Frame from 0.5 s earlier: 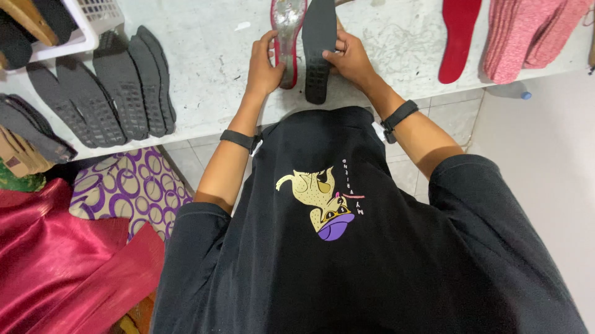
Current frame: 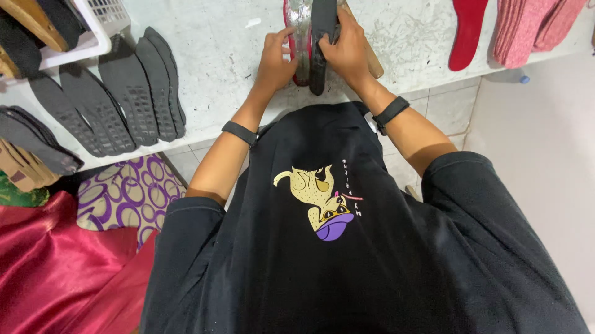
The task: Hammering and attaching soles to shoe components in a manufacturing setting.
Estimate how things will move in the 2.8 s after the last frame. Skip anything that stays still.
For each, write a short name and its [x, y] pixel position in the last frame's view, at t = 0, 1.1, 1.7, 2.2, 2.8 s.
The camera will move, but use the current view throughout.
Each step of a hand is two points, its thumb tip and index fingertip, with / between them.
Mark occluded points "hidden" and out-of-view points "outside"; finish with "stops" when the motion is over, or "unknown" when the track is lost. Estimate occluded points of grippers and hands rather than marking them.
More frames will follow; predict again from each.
black rubber outsole: [322, 35] [281, 20] [259, 28] [229, 20] [224, 9]
left hand: [297, 62]/[295, 29] [279, 54]/[259, 17] [267, 42]/[246, 26] [229, 13]/outside outside
right hand: [325, 33]/[328, 12] [287, 52]/[287, 17] [278, 55]/[266, 21] [268, 79]/[239, 10] [263, 76]/[239, 7]

